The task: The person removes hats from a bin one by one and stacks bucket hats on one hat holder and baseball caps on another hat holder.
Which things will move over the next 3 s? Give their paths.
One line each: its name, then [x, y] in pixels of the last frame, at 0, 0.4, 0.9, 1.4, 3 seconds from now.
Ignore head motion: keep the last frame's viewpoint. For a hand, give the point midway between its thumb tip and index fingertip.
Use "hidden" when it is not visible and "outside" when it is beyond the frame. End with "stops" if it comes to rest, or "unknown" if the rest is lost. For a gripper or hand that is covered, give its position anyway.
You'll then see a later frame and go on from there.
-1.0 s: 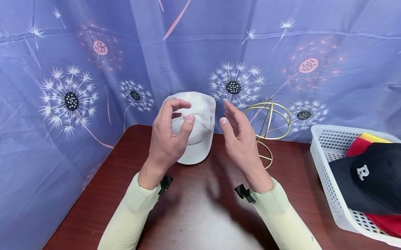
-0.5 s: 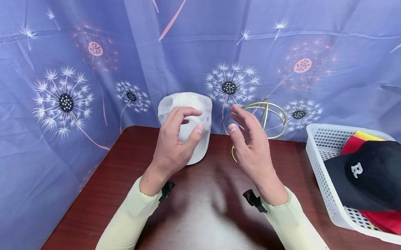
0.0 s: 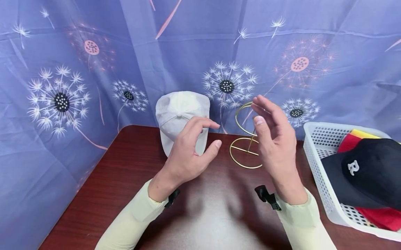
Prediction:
left hand: [220, 135] [231, 145] [245, 159] [255, 168] [298, 186]
right hand: [259, 107] [286, 101] [306, 104] [333, 106] [396, 113]

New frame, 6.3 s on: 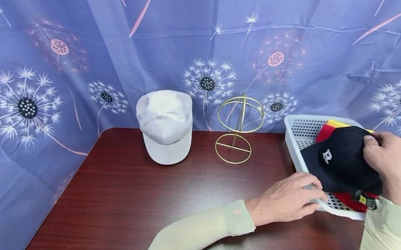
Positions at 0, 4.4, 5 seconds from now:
black baseball cap with white R: [344, 160] [349, 148] [337, 149]
left hand: [324, 203] [327, 200] [289, 191]
right hand: [371, 137] [400, 131] [387, 125]

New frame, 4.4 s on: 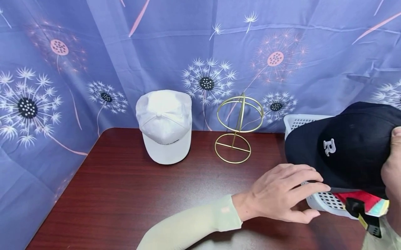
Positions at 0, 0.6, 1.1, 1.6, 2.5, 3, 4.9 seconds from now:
black baseball cap with white R: [348, 147] [336, 148] [326, 150] [306, 153] [276, 156] [267, 156] [250, 122]
left hand: [326, 200] [288, 191] [273, 168] [263, 165] [242, 167] [232, 164] [212, 142]
right hand: [400, 130] [386, 124] [374, 129] unknown

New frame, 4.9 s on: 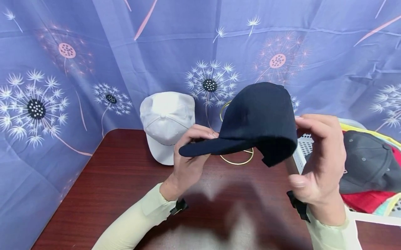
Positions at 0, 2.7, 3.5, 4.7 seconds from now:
black baseball cap with white R: [254, 122] [253, 111] [248, 112] [228, 114]
left hand: [216, 142] [199, 132] [196, 135] [199, 142]
right hand: [296, 144] [320, 121] [309, 123] [276, 135]

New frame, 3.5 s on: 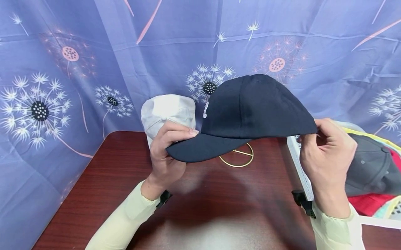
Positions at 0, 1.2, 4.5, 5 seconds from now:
black baseball cap with white R: [247, 115] [229, 116] [234, 150] [226, 155]
left hand: [197, 137] [199, 144] [183, 123] [182, 124]
right hand: [308, 126] [276, 137] unknown

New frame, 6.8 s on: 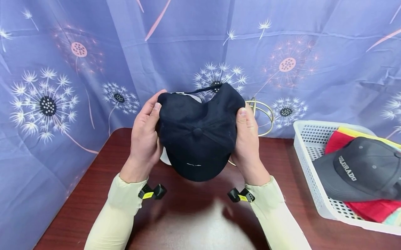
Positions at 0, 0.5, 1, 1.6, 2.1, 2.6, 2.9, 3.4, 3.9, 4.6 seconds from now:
black baseball cap with white R: [198, 132] [192, 129] [185, 126] [177, 118] [174, 118] [174, 124] [173, 126] [174, 127] stops
left hand: [164, 96] [159, 94] [156, 93] [148, 88] [146, 89] [150, 95] [150, 99] [152, 101] [153, 104] [155, 106]
right hand: [238, 102] [231, 100] [223, 98] [210, 87] [204, 89] [201, 101] [201, 104] [202, 109] [203, 112] [202, 115]

